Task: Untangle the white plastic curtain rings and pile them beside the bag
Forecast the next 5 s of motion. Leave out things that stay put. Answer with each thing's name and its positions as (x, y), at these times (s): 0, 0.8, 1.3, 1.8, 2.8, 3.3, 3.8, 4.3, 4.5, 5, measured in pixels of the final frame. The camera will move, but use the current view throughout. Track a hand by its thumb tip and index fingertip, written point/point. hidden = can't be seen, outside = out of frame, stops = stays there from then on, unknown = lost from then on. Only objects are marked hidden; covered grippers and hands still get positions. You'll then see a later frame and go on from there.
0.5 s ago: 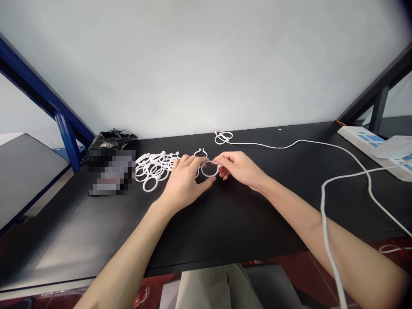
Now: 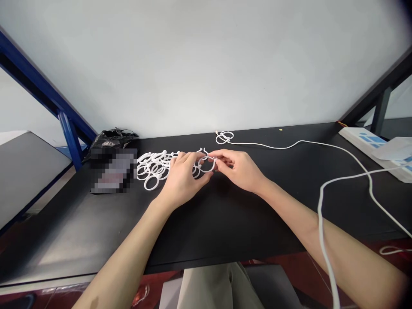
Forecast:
white plastic curtain ring: (207, 164) (206, 164) (189, 158) hidden hidden hidden hidden hidden hidden hidden
white plastic curtain ring: (202, 154) (202, 154) (203, 155) (197, 150) (202, 157) (193, 158) (197, 161) (197, 161) (197, 161) hidden
white plastic curtain ring: (221, 139) (221, 139) (221, 139) (221, 139) (221, 139) (221, 139) (221, 139) (208, 142) (205, 147) (202, 153)
left hand: (209, 172)/(207, 160) (210, 170)/(207, 161) (194, 160)/(189, 150) (195, 150)/(209, 153) (203, 164)/(201, 150) (197, 164)/(191, 151) (199, 167)/(196, 158) (200, 167)/(200, 163) (200, 165)/(198, 159) (206, 159)/(201, 147)
right hand: (217, 161)/(206, 156) (216, 159)/(208, 156) (209, 159)/(206, 160) (207, 158)/(203, 158) (215, 156)/(206, 152) (216, 154)/(216, 144) (224, 151)/(223, 153) (213, 150)/(210, 144) (210, 149)/(210, 152) (206, 161)/(204, 168)

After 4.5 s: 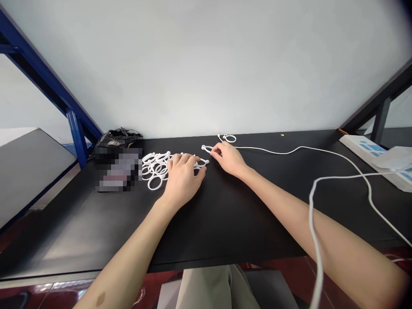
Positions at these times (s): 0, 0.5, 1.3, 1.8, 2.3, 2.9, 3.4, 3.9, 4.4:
white plastic curtain ring: (209, 149) (207, 155) (210, 162) (209, 163) (199, 161) hidden hidden hidden hidden
white plastic curtain ring: (230, 138) (230, 138) (230, 138) (230, 138) (231, 139) (203, 150) (206, 160) (209, 167) (201, 164)
left hand: (203, 166)/(201, 161) (210, 161)/(205, 150) (209, 167)/(206, 153) (211, 168)/(208, 155) (201, 167)/(196, 153) (208, 160)/(205, 151) (207, 167)/(206, 150) (210, 172)/(213, 155) (195, 165)/(197, 147)
right hand: (212, 152)/(213, 154) (210, 163)/(207, 169) (217, 161)/(210, 156) (218, 159)/(211, 159) (232, 143)/(230, 139) (211, 160)/(204, 160) (220, 162)/(212, 148) (219, 163)/(212, 162) (218, 163)/(213, 149)

